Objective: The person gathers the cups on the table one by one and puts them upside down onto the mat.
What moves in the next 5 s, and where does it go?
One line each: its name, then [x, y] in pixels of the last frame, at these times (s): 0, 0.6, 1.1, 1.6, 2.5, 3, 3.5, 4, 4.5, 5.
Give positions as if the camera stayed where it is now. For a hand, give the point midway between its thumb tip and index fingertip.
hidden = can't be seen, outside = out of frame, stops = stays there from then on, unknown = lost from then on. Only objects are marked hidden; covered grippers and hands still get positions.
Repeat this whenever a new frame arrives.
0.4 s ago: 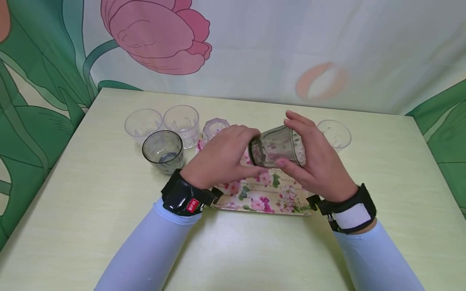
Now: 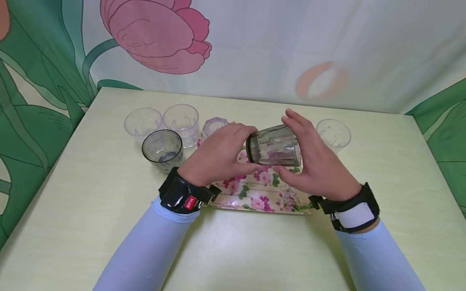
smoky gray faceted cup: [274, 146] [271, 144] [274, 142] [272, 140] [269, 143] [266, 143] [259, 138] [253, 135] [250, 136] [250, 137]
left hand: [250, 150] [249, 144] [248, 142] [251, 142] [256, 143] [257, 143] [252, 135] [250, 134] stops

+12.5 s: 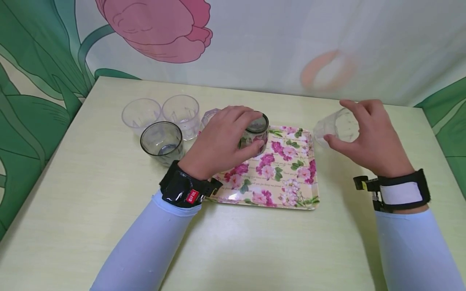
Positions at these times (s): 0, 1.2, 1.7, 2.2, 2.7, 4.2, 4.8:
clear faceted cup: [337, 129] [314, 132] [299, 134] [288, 137] [286, 138] stops
left hand: [254, 130] [255, 134] [257, 136] [260, 138] stops
right hand: [318, 124] [302, 131] [290, 133] [282, 134] [280, 135] [282, 139] [282, 142]

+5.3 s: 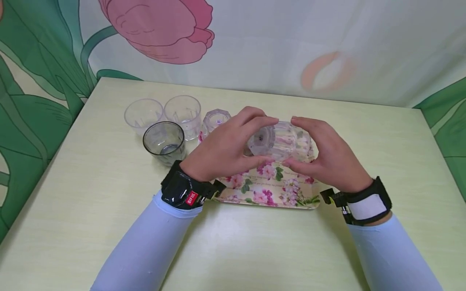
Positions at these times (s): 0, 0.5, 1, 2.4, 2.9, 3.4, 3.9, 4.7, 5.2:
clear faceted cup: [279, 141] [275, 142] [276, 140] [283, 142] [288, 139] [296, 136] stops
left hand: [264, 142] [265, 141] [265, 139] [275, 139] [282, 136] [289, 133] [292, 135] stops
right hand: [277, 143] [274, 144] [277, 141] [304, 127] [311, 125] stops

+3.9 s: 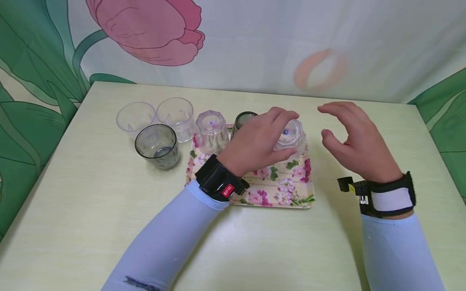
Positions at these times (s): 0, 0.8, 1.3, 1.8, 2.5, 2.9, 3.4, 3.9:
left hand: [284, 134] [286, 136] [286, 138] [287, 137] [285, 135] [284, 133] [271, 133] [264, 135]
right hand: [307, 123] [304, 124] [305, 125] [303, 126] [302, 127] [297, 130] [290, 131] [283, 136]

